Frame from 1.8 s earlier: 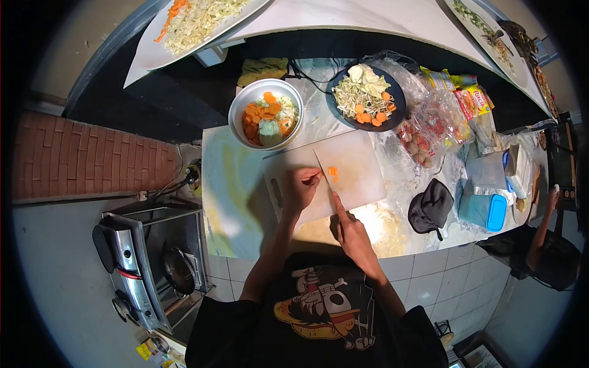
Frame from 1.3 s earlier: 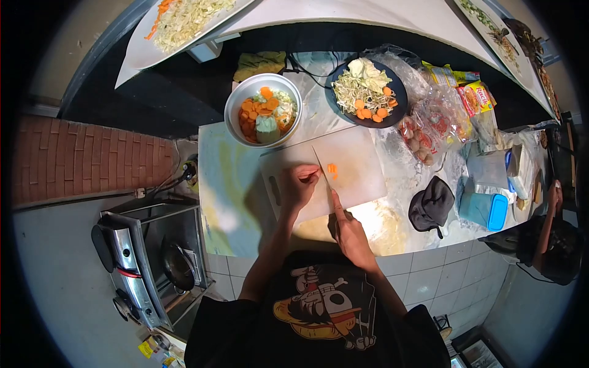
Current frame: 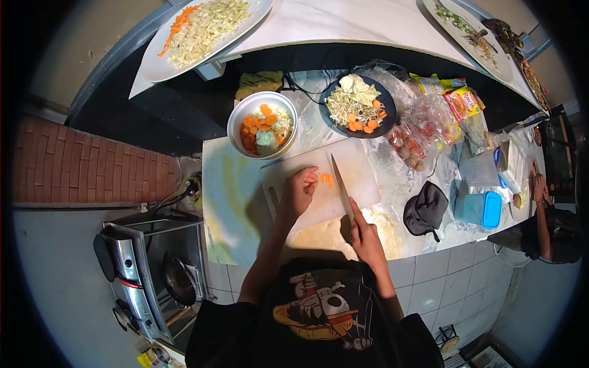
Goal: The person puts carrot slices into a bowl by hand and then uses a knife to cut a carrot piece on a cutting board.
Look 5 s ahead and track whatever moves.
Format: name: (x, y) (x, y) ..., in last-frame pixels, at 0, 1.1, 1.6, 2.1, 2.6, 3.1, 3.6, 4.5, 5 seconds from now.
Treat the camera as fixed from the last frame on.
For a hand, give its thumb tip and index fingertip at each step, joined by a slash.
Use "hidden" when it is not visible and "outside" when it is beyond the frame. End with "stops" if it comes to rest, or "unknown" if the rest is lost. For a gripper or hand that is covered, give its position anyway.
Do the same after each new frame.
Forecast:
kitchen knife: (344, 193) (346, 195) (338, 199) (335, 199) (333, 197) (329, 192) (329, 193) (339, 196) (342, 194)
left hand: (315, 181)/(317, 165) (323, 182)/(327, 166) (316, 183)/(318, 170) (320, 179)/(319, 168) (318, 178)/(315, 167) (318, 178)/(315, 167) (318, 178)/(315, 168) (317, 169)/(319, 157) (303, 174)/(307, 161)
right hand: (354, 226)/(354, 196) (356, 225)/(355, 198) (349, 233)/(348, 201) (345, 229)/(344, 199) (342, 230)/(341, 199) (337, 230)/(339, 197) (336, 231)/(339, 196) (353, 220)/(347, 197) (354, 220)/(350, 196)

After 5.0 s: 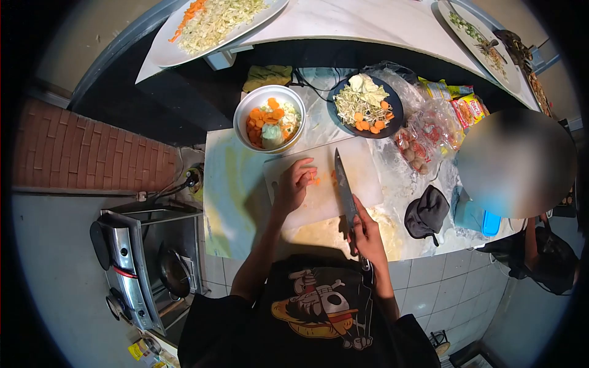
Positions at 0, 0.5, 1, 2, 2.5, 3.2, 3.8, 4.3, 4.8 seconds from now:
kitchen knife: (346, 192) (352, 200) (351, 199) (334, 199) (334, 201) (333, 198) (331, 194) stops
small carrot piece: hidden (334, 181) (333, 182) (319, 178) (312, 172) stops
left hand: (308, 170)/(312, 158) (325, 179)/(328, 166) (333, 185)/(333, 180) (304, 168)/(305, 164) (311, 166)/(310, 164) (314, 170)/(312, 166) stops
right hand: (357, 219)/(354, 195) (363, 228)/(364, 202) (360, 234)/(361, 205) (346, 231)/(344, 200) (348, 232)/(345, 203) (344, 230)/(342, 198) (341, 227)/(341, 195) stops

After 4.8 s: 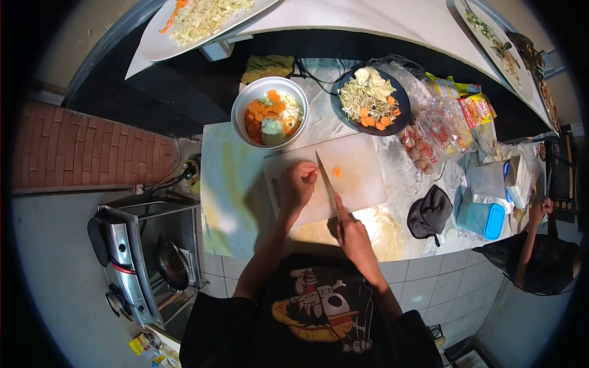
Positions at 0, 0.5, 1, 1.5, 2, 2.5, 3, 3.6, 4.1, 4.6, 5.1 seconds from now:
kitchen knife: (331, 190) (343, 195) (336, 202) (340, 203) (355, 196) (353, 195) (349, 194) (349, 194) (348, 193) (337, 201) (345, 195)
small carrot piece: hidden hidden hidden hidden hidden (334, 171) (335, 169) (334, 174) (326, 171) (318, 169) (319, 169)
left hand: (317, 168)/(313, 163) (314, 168)/(315, 162) (311, 169)/(310, 162) (308, 171)/(310, 163) (326, 174)/(325, 164) (328, 169)/(328, 163) (335, 170)/(337, 162) (332, 175)/(330, 169) (325, 173)/(322, 168) (317, 168)/(313, 167) (319, 168)/(314, 167)
right hand: (345, 229)/(341, 193) (355, 223)/(350, 197) (350, 223)/(342, 204) (352, 224)/(345, 203) (365, 224)/(365, 198) (362, 226)/(362, 197) (357, 227)/(359, 197) (358, 227)/(360, 196) (357, 226)/(358, 197) (348, 229)/(348, 200) (354, 230)/(355, 199)

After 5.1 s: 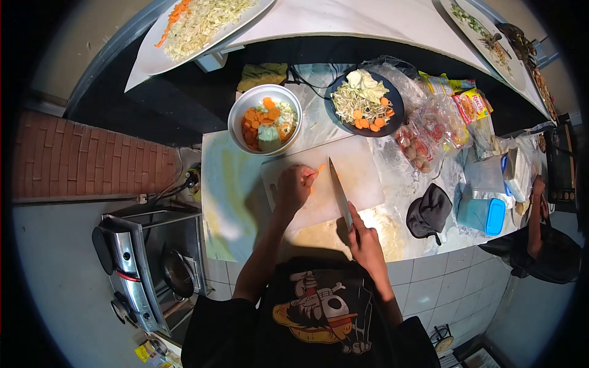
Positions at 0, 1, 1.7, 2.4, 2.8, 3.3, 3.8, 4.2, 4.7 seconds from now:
kitchen knife: (341, 197) (334, 199) (331, 193) (330, 193) (331, 197) (332, 203) (345, 193) (343, 190) (337, 193)
left hand: (315, 172)/(311, 171) (318, 174)/(316, 174) (318, 175)/(316, 173) (319, 175)/(317, 174) (310, 174)/(308, 169) (304, 169)/(308, 164) (308, 177)/(309, 169) (324, 167)/(323, 157) (323, 173)/(322, 171)
right hand: (352, 231)/(352, 201) (345, 231)/(345, 200) (341, 227)/(341, 196) (341, 230)/(339, 197) (342, 227)/(341, 199) (342, 226)/(338, 202) (356, 220)/(356, 194) (353, 218)/(352, 192) (347, 220)/(346, 193)

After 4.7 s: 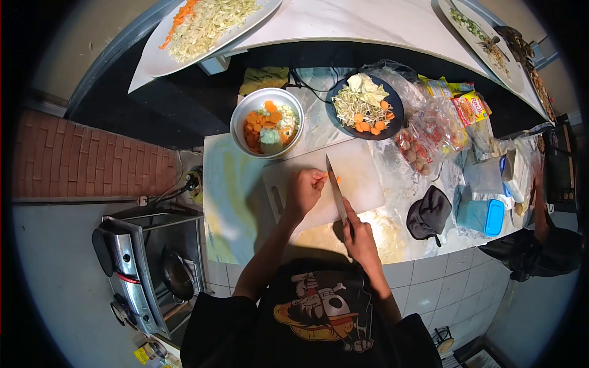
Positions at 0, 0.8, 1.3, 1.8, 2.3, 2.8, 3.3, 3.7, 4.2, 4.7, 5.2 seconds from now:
kitchen knife: (338, 195) (339, 196) (339, 197) (338, 195) (335, 192) (334, 191) (340, 196) (349, 196) (328, 204) (351, 194) (353, 198)
left hand: (325, 175)/(323, 173) (324, 174)/(324, 171) (325, 173)/(324, 171) (325, 173)/(323, 171) (324, 174)/(323, 172) (325, 174)/(324, 171) (321, 173)/(320, 166) (325, 176)/(327, 169) (306, 174)/(311, 174) (318, 177)/(319, 171) (336, 179)/(336, 172)
right hand: (348, 222)/(347, 195) (348, 229)/(348, 197) (346, 229)/(348, 198) (346, 229)/(349, 197) (341, 228)/(344, 197) (340, 229)/(342, 196) (351, 226)/(350, 198) (357, 223)/(355, 198) (339, 226)/(333, 203) (358, 223)/(358, 198) (359, 229)/(360, 202)

